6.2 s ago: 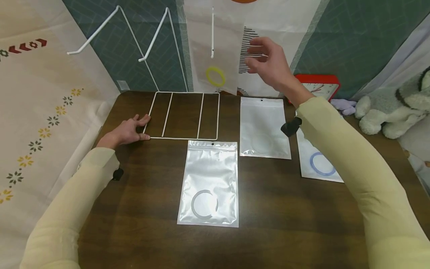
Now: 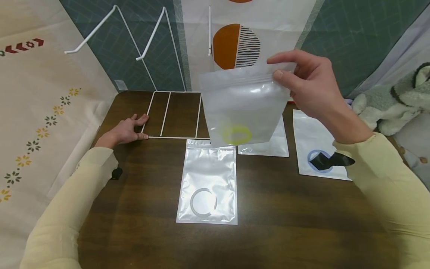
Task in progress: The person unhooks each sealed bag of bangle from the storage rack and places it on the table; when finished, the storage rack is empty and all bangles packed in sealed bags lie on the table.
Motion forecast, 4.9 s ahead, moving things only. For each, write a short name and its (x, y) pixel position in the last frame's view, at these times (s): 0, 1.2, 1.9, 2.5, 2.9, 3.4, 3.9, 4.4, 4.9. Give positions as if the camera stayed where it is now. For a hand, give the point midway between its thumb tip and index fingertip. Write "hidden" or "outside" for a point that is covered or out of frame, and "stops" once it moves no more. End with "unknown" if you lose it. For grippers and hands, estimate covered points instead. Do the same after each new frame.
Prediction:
sealed bag with yellow bangle: (243, 106) (313, 189) (283, 185) (276, 195) (274, 199) (273, 200) stops
right hand: (269, 66) (349, 165) (309, 148) (292, 154) (288, 157) (283, 160) (281, 162) stops

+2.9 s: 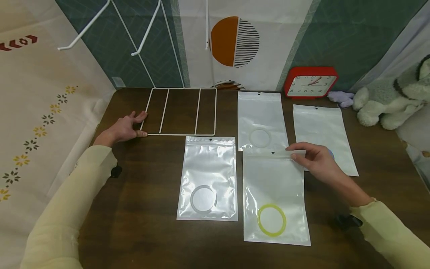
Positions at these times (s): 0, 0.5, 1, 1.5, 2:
right hand: (288, 153) (284, 157) (281, 159) stops

